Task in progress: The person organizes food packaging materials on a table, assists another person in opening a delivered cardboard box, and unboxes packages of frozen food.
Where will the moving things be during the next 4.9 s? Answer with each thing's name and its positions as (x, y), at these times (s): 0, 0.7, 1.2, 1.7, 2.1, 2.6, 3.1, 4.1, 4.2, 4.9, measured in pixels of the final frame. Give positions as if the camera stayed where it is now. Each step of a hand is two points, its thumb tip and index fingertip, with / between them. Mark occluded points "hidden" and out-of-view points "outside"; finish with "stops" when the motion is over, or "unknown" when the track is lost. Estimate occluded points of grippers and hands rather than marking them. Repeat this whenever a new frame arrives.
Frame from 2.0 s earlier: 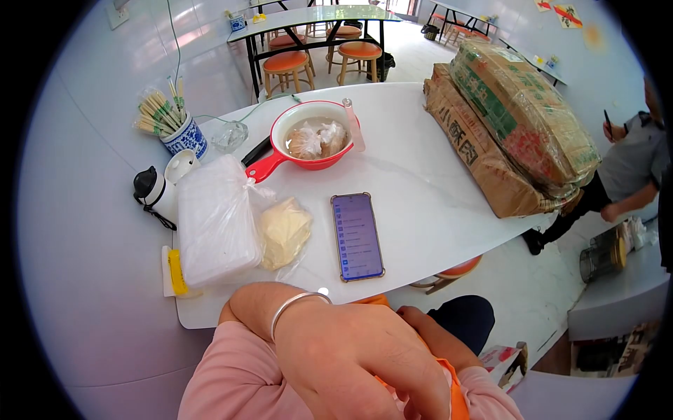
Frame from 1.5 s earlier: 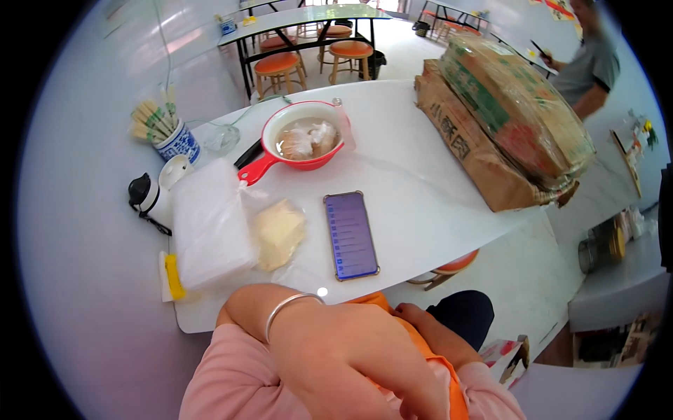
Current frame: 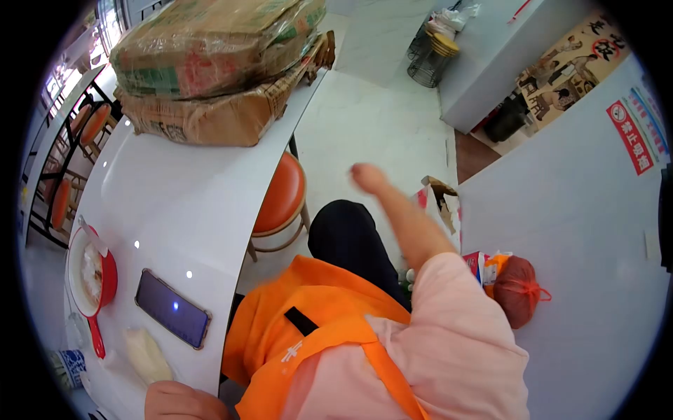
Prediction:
right hand: (358, 174)/(357, 171) (335, 189)/(343, 192) (292, 246)/(297, 242) (288, 291)/(290, 283) stops

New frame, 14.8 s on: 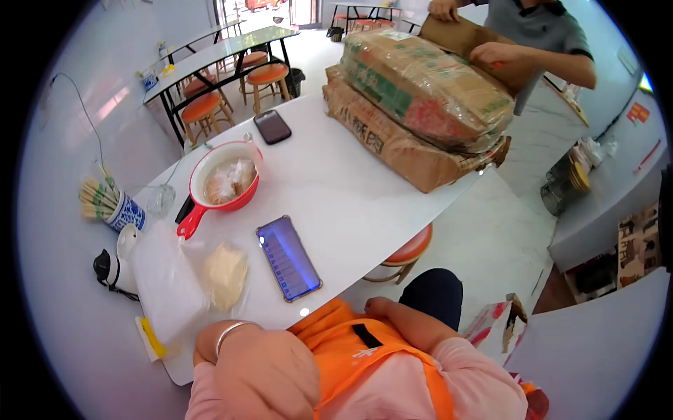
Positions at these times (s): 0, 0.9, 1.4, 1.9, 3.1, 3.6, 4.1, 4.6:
left hand: outside (385, 356)/(401, 342) (381, 367)/(396, 355) (385, 360)/(403, 348) (383, 363)/(396, 352) (373, 365)/(390, 352) (389, 343)/(399, 328) (398, 327)/(407, 311)
right hand: (364, 309)/(366, 307) (466, 196)/(458, 200) (502, 110)/(512, 101) (482, 107)/(487, 88) (445, 136)/(445, 130) (409, 102)/(430, 86) (408, 118)/(428, 90) (413, 120)/(426, 95)

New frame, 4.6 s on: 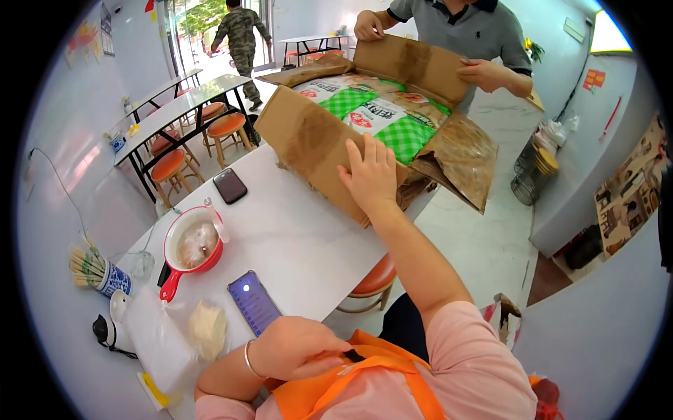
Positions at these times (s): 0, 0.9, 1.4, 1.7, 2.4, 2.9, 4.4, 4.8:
cardboard box with green print: (366, 126) (390, 126) (387, 120) (373, 123) (383, 128) (374, 127) hidden (360, 129)
left hand: (342, 359)/(347, 345) (379, 341)/(380, 329) (383, 331)/(383, 323) (380, 333)/(380, 328) (382, 333)/(381, 328) (380, 334)/(378, 329) (379, 338)/(380, 331) unknown

